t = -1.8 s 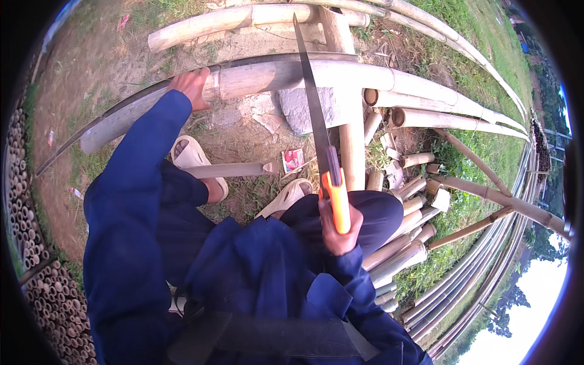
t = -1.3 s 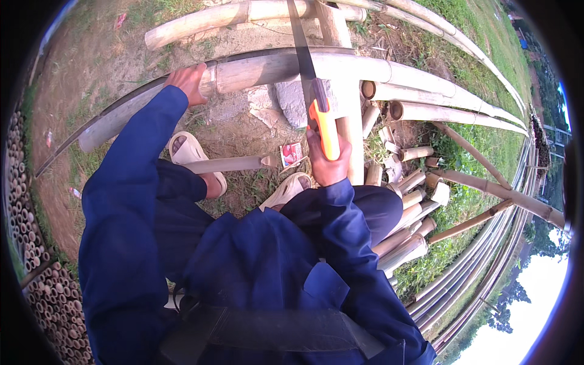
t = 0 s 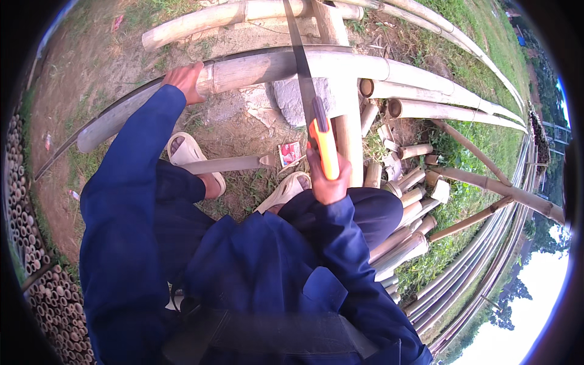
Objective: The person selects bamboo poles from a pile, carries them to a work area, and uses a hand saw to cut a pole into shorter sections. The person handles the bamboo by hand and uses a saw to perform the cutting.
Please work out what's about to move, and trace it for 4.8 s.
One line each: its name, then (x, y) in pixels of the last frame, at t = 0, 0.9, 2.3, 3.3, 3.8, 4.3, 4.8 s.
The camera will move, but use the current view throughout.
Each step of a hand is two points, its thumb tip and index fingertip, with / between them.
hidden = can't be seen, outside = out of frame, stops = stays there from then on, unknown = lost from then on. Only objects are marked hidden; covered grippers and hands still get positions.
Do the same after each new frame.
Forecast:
hand saw with orange handle: (310, 99) (306, 96) (301, 99) (316, 168) (316, 145) (306, 104) (301, 82)
right hand: (309, 168)/(311, 167) (306, 161)/(307, 162) (303, 158)/(304, 159) (313, 206)/(315, 196) (312, 190)/(315, 186) (307, 167)/(307, 167) (302, 144)/(303, 148)

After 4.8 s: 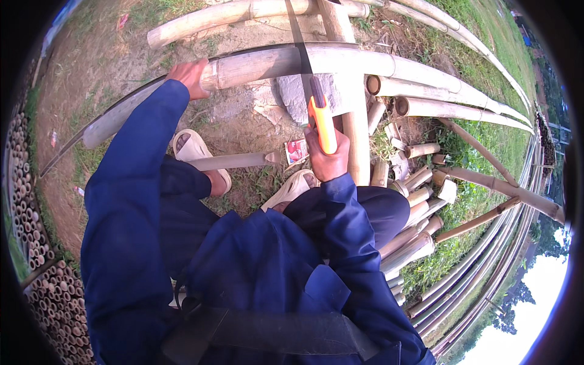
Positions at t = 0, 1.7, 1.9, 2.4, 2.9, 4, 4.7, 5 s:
hand saw with orange handle: (309, 78) (314, 109) (315, 109) (313, 95) (307, 80) (323, 155) (307, 95) (320, 120)
left hand: (204, 94)/(204, 66) (196, 83)/(183, 59) (196, 102)/(188, 67) (192, 95)/(189, 67) (191, 98)/(188, 71) (188, 95)/(186, 67) (191, 97)/(190, 70) (195, 96)/(191, 66)
right hand: (309, 142)/(310, 146) (313, 171)/(316, 166) (315, 165)/(317, 165) (312, 156)/(314, 158) (308, 143)/(309, 149) (318, 207)/(322, 197) (307, 153)/(308, 155) (322, 170)/(324, 171)

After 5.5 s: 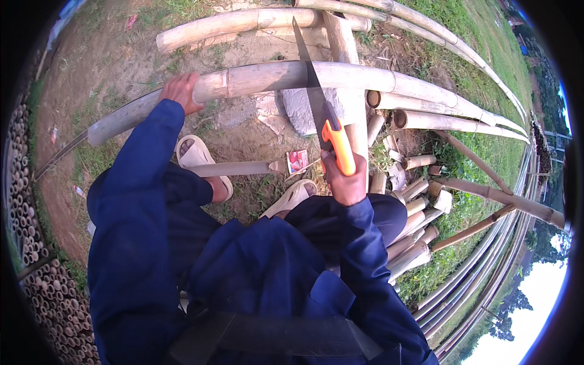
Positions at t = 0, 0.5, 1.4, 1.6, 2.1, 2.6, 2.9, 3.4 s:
hand saw with orange handle: (318, 105) (312, 85) (310, 88) (326, 157) (320, 152) (320, 128) (323, 162) (323, 169)
right hand: (325, 162)/(326, 167) (312, 145)/(316, 154) (311, 143)/(311, 151) (324, 199)/(324, 196) (319, 199)/(321, 194) (322, 178)/(323, 179) (320, 210)/(322, 204) (321, 216)/(323, 209)

